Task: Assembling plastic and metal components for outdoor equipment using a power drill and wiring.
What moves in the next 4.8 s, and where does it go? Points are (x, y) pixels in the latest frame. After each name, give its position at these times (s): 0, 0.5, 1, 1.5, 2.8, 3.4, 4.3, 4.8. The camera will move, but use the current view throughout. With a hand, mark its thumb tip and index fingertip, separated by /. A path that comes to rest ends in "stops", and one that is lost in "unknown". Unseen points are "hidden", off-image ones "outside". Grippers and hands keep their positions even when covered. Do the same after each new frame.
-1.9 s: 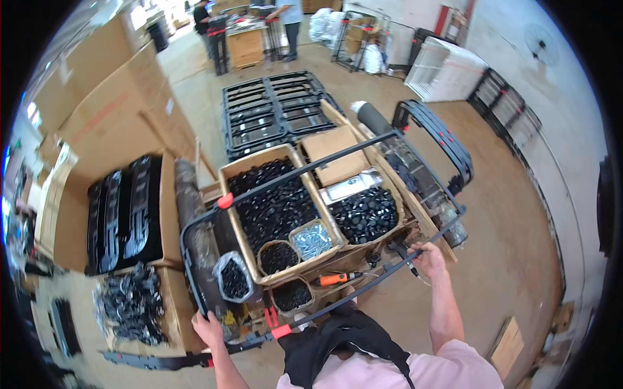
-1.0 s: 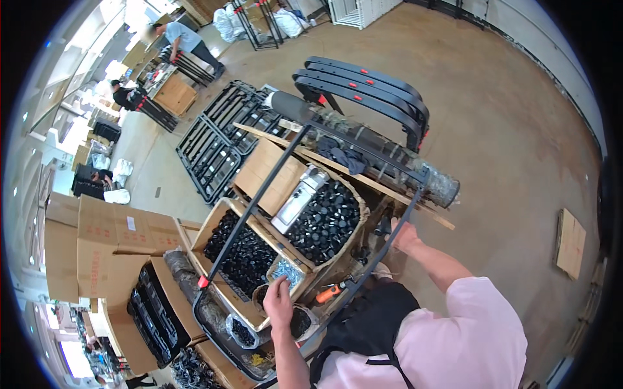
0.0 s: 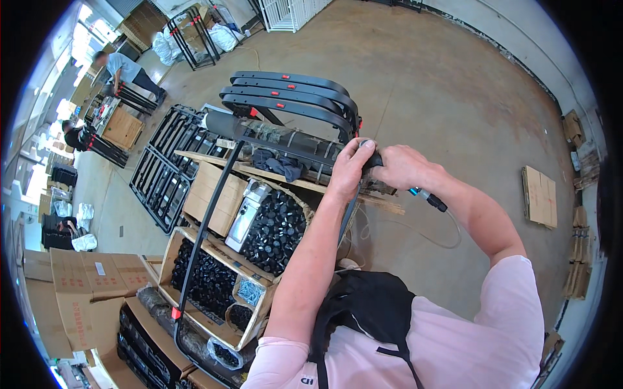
black pneumatic drill: (373, 160) (374, 162) (374, 164) (337, 149) (220, 123) (225, 125) (207, 214) (230, 334)
left hand: (370, 143)/(375, 144) (370, 150)/(375, 149) (373, 149)/(377, 148) (337, 129)/(346, 129) (214, 113)/(222, 112) (217, 113)/(221, 113) (195, 222)/(218, 212) (215, 321)/(228, 320)
right hand: (375, 174)/(391, 177) (378, 174)/(390, 180) (384, 183)/(391, 182) (348, 164)/(359, 162) (227, 133)/(238, 129) (237, 135)/(243, 134) (225, 219)/(211, 201) (248, 334)/(230, 323)

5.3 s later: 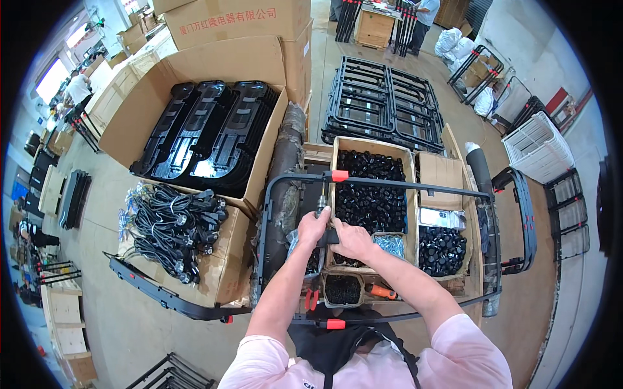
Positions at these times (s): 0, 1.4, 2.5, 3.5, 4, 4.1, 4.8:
black pneumatic drill: (328, 233) (330, 225) (339, 231) (341, 225) (341, 224) (342, 224) (343, 230)
left hand: (327, 208)/(322, 221) (331, 203)/(313, 213) (342, 214)/(323, 219) (344, 207)/(325, 211) (344, 204)/(325, 208) (344, 205)/(326, 208) (346, 210)/(327, 213)
right hand: (333, 247)/(339, 226) (334, 239)/(334, 220) (343, 248)/(348, 222) (346, 241)/(351, 212) (346, 238)/(347, 217) (346, 238)/(347, 219) (347, 244)/(348, 225)

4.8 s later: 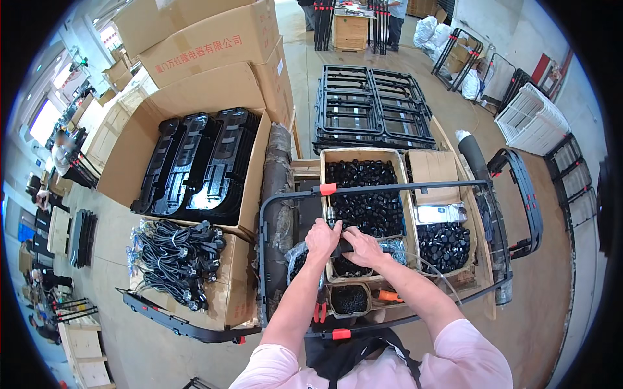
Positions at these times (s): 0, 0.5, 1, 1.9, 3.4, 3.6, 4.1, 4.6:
black pneumatic drill: (340, 242) (349, 286) (342, 371) (335, 366) (333, 365) (335, 367) (345, 363) (345, 361)
left hand: (340, 223)/(322, 228) (350, 261)/(341, 265) (342, 358)/(338, 359) (333, 349)/(330, 352) (333, 348)/(328, 349) (336, 351)/(331, 352) (345, 348)/(341, 350) (346, 345)/(339, 346)
right hand: (346, 255)/(343, 237) (358, 300)/(357, 277) (353, 378)/(348, 361) (339, 376)/(342, 355) (341, 375)/(340, 363) (343, 378)/(343, 365) (351, 374)/(353, 354) (351, 372)/(355, 349)

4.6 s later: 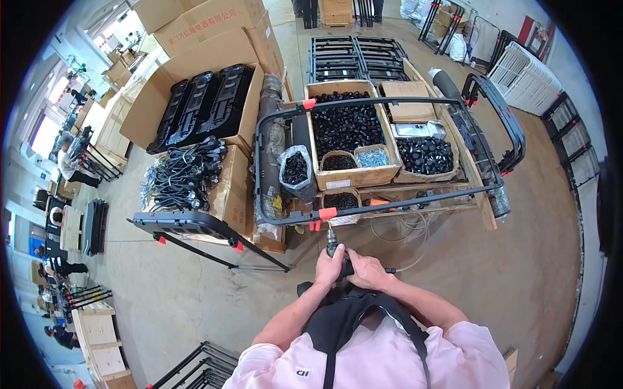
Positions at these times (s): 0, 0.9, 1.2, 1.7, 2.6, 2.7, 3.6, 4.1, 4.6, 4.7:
black pneumatic drill: (342, 264) (343, 262) (342, 266) (372, 265) (446, 197) stops
round black plastic knob: hidden hidden hidden hidden (409, 171) (412, 169) (450, 96) (453, 101) stops
round black plastic knob: hidden hidden hidden hidden hidden hidden (440, 160) (471, 181) (493, 192) (498, 198)
left hand: (341, 246)/(336, 254) (342, 245)/(340, 253) (342, 251)/(340, 258) (370, 253)/(361, 254) (411, 174)/(407, 171) (412, 169)/(410, 167) (449, 100)/(447, 97) (449, 103)/(452, 99) (449, 102)/(450, 98) (449, 103)/(452, 104)
right hand: (349, 279)/(350, 250) (352, 275)/(348, 260) (352, 281)/(347, 262) (378, 280)/(379, 259) (443, 214)/(444, 209) (447, 224)/(447, 224) (444, 163)/(442, 158) (474, 181)/(471, 175) (494, 193)/(495, 188) (498, 199)/(500, 193)

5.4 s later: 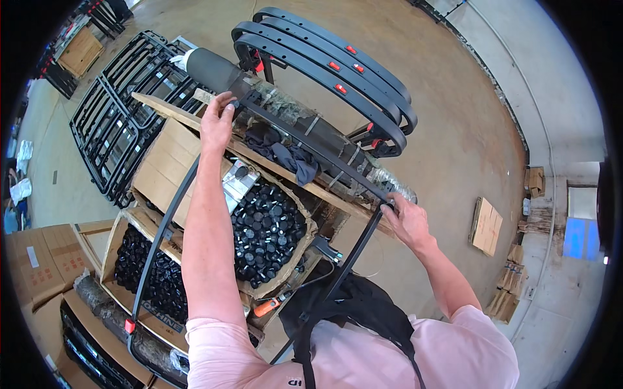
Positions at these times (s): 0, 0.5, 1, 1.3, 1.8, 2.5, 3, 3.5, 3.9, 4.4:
black tubular metal frame with red clips: (251, 248) (251, 248) (251, 248) (251, 248) (251, 248) (247, 248) (245, 250) (241, 256) (242, 260) (224, 257)
round black plastic knob: (233, 104) (233, 104) (238, 104) (237, 104) (239, 102) (243, 102) (246, 102) (246, 102) (246, 102) hidden
left hand: (235, 103)/(235, 94) (238, 105)/(237, 94) (240, 102)/(241, 96) (237, 103)/(239, 94) (239, 106)/(237, 90) (244, 101)/(214, 83) (190, 233)/(185, 229) (286, 340)/(286, 346) (286, 338)/(287, 346) (281, 331)/(284, 334)
right hand: (385, 210)/(391, 198) (385, 211)/(398, 202) (403, 221)/(407, 213) (403, 215)/(401, 210) (385, 211)/(396, 208) (382, 206)/(397, 211) (371, 193)/(380, 192) (253, 92)/(254, 90) (249, 92)/(252, 90) (245, 88)/(244, 80)

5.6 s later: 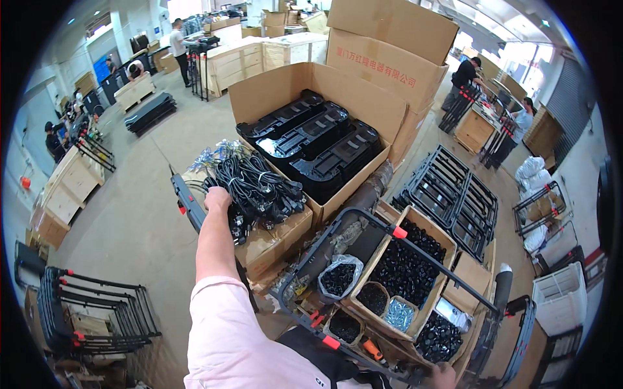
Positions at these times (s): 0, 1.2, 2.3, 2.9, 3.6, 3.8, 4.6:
black power cord with colored wire ends: (206, 187) (393, 257) (427, 375) outside (328, 388) (307, 367) (292, 344)
left hand: (224, 196)/(221, 196) (378, 287)/(371, 296) (370, 386)/(375, 376) (395, 384)/(404, 377) (325, 362)/(331, 364) (302, 344)/(308, 346) (295, 322)/(297, 328)
right hand: (435, 368)/(442, 364) (413, 250)/(399, 252) (507, 340)/(492, 346) outside outside (308, 374)/(308, 374) (290, 352)/(291, 354)

